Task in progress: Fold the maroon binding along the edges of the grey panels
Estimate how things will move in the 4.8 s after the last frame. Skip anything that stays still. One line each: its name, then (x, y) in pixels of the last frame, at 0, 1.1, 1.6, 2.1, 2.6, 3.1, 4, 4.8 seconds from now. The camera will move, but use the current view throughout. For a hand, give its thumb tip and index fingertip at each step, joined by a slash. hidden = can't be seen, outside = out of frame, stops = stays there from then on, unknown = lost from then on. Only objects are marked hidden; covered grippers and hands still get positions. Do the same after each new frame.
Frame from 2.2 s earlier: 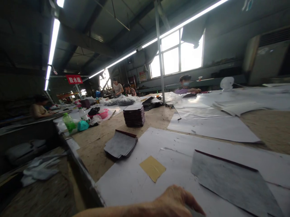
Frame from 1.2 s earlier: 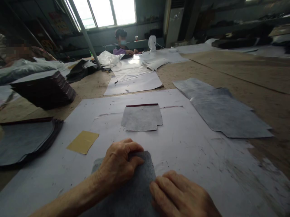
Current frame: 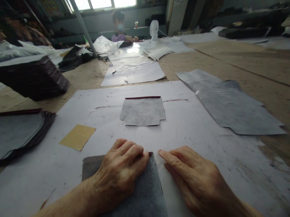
grey panel with maroon backing: (131, 194) (127, 194) (125, 192) (115, 190) (109, 190) (105, 189) (95, 188) (93, 191)
left hand: (142, 159)/(152, 154) (128, 161)/(139, 155) (127, 162)/(137, 157) (105, 157)/(119, 155) (110, 163)/(121, 160) (92, 164)/(108, 159) (80, 161)/(93, 157) (79, 162)/(95, 156)
right hand: (174, 165)/(157, 152) (161, 169)/(143, 163) (156, 153)/(143, 155) (144, 162)/(132, 153) (126, 162)/(121, 160) (127, 163)/(121, 160) (112, 166)/(109, 169) (104, 165)/(99, 171)

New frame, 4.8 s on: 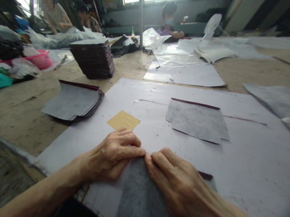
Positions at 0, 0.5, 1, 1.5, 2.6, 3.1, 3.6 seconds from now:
grey panel with maroon backing: (147, 193) (142, 188) (141, 188) (142, 195) (145, 168) (159, 168) (193, 160)
left hand: (132, 153)/(148, 154) (123, 188)/(138, 175) (124, 186)/(139, 174) (124, 186)/(137, 175) (141, 156)/(143, 156) (139, 160)/(145, 159) (159, 127)/(152, 132)
right hand: (159, 169)/(146, 169) (155, 165)/(137, 152) (154, 165)/(138, 152) (152, 167)/(132, 160) unknown

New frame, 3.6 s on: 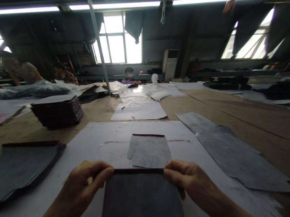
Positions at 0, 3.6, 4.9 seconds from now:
grey panel with maroon backing: (141, 194) (152, 156) (147, 154)
grey panel with maroon backing: (238, 160) (265, 156) hidden
left hand: (113, 170)/(110, 176) (168, 155)/(167, 150) (230, 173)/(223, 161)
right hand: (164, 171)/(166, 179) (233, 162)/(228, 155) unknown

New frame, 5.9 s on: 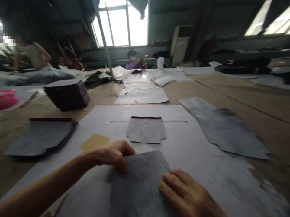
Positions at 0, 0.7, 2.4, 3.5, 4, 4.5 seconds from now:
grey panel with maroon backing: (140, 186) (139, 188) (147, 189) (147, 188) (144, 188) (138, 184)
left hand: (131, 172)/(135, 170) (147, 166)/(149, 160) (159, 167)/(167, 165) (143, 164)/(154, 162) (145, 163)/(153, 164) (133, 160)/(143, 159)
right hand: (174, 197)/(159, 188) (166, 208)/(152, 200) (180, 198)/(164, 194) (177, 175)/(161, 166) (182, 157)/(170, 156) (163, 170)/(152, 163)

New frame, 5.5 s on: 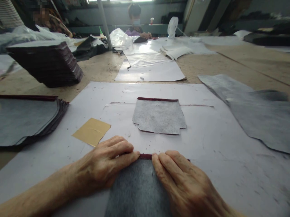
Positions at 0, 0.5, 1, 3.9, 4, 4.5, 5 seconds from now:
grey panel with maroon backing: (143, 190) (131, 185) (127, 186) hidden hidden (172, 112) (174, 113)
left hand: (127, 160)/(141, 155) (129, 161)/(138, 161) (117, 158)/(131, 156) (127, 144)/(126, 146) (141, 109)/(137, 118) (145, 97)/(144, 99) (145, 97)/(144, 99)
right hand: (170, 172)/(151, 158) (148, 168)/(137, 164) (148, 168)/(133, 155) (202, 153)/(206, 168) (200, 107)/(201, 118) (175, 98)/(177, 100) (173, 98)/(175, 99)

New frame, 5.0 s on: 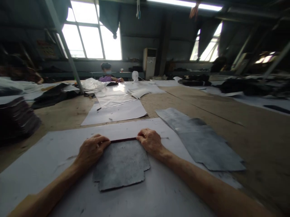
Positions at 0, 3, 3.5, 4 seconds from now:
grey panel with maroon backing: (122, 164) (143, 159) stops
grey panel with maroon backing: (208, 145) (251, 186) (287, 193) (274, 213)
left hand: (108, 141)/(109, 141) (187, 130)/(183, 132) (196, 129)/(192, 131) unknown
right hand: (136, 136)/(138, 136) (231, 148)/(232, 148) unknown

